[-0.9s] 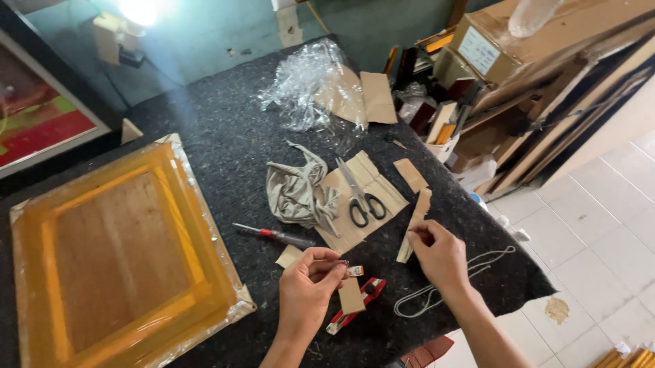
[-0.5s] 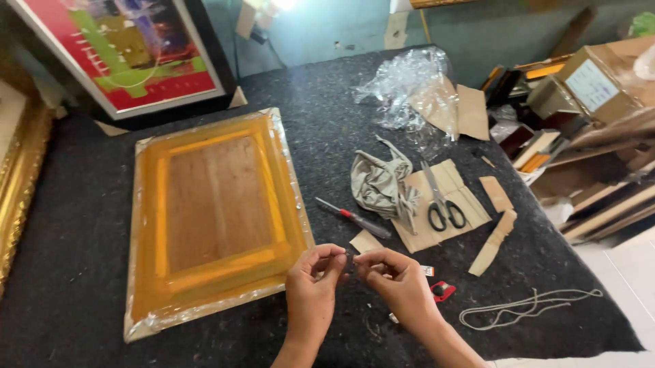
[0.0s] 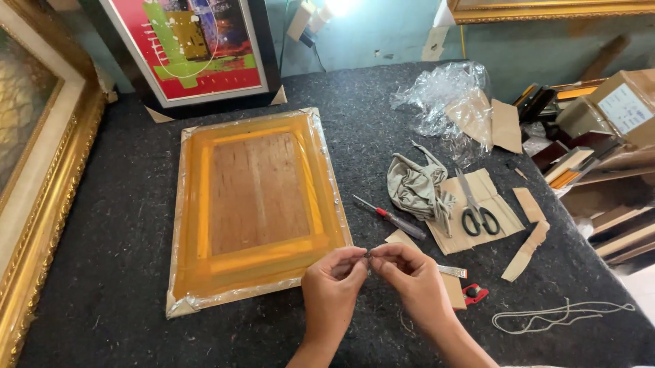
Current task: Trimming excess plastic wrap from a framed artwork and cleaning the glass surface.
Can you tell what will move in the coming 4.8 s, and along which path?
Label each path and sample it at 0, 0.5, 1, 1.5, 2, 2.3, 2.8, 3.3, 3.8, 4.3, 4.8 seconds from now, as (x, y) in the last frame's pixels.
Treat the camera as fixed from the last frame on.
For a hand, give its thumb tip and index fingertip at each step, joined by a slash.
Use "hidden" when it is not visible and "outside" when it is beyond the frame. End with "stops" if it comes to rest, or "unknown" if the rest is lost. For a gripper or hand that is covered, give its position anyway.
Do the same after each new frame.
wrapped picture frame with wooden backing: (258, 202) (258, 202) (258, 202) (258, 202) (258, 202) (264, 200) (278, 208) (269, 207) stops
screwdriver with red collar: (393, 218) (393, 218) (393, 218) (393, 218) (386, 214) (377, 222) (341, 233) (240, 280) (231, 283) (236, 279) (230, 279)
small metal hanger ring: (366, 255) (384, 247) (382, 245) (369, 254) hidden hidden hidden hidden (182, 258) stops
small screw: (370, 256) (387, 248) (384, 247) (371, 254) hidden hidden hidden hidden (185, 258) stops
left hand: (364, 262)/(368, 255) (382, 254)/(386, 247) (379, 251)/(382, 247) (369, 259)/(367, 256) (188, 241)/(190, 236) (176, 268)/(176, 265) (208, 297)/(212, 291) (184, 302)/(189, 298) (179, 261)/(184, 260) stops
right hand: (374, 263)/(371, 257) (388, 256)/(386, 253) (387, 252)/(382, 242) (372, 260)/(372, 254) (396, 231)/(403, 210) (374, 234)/(378, 230) (337, 248)/(335, 249) (250, 292)/(238, 300) (242, 293)/(226, 295) (245, 289)/(236, 283) (237, 291)/(223, 290)

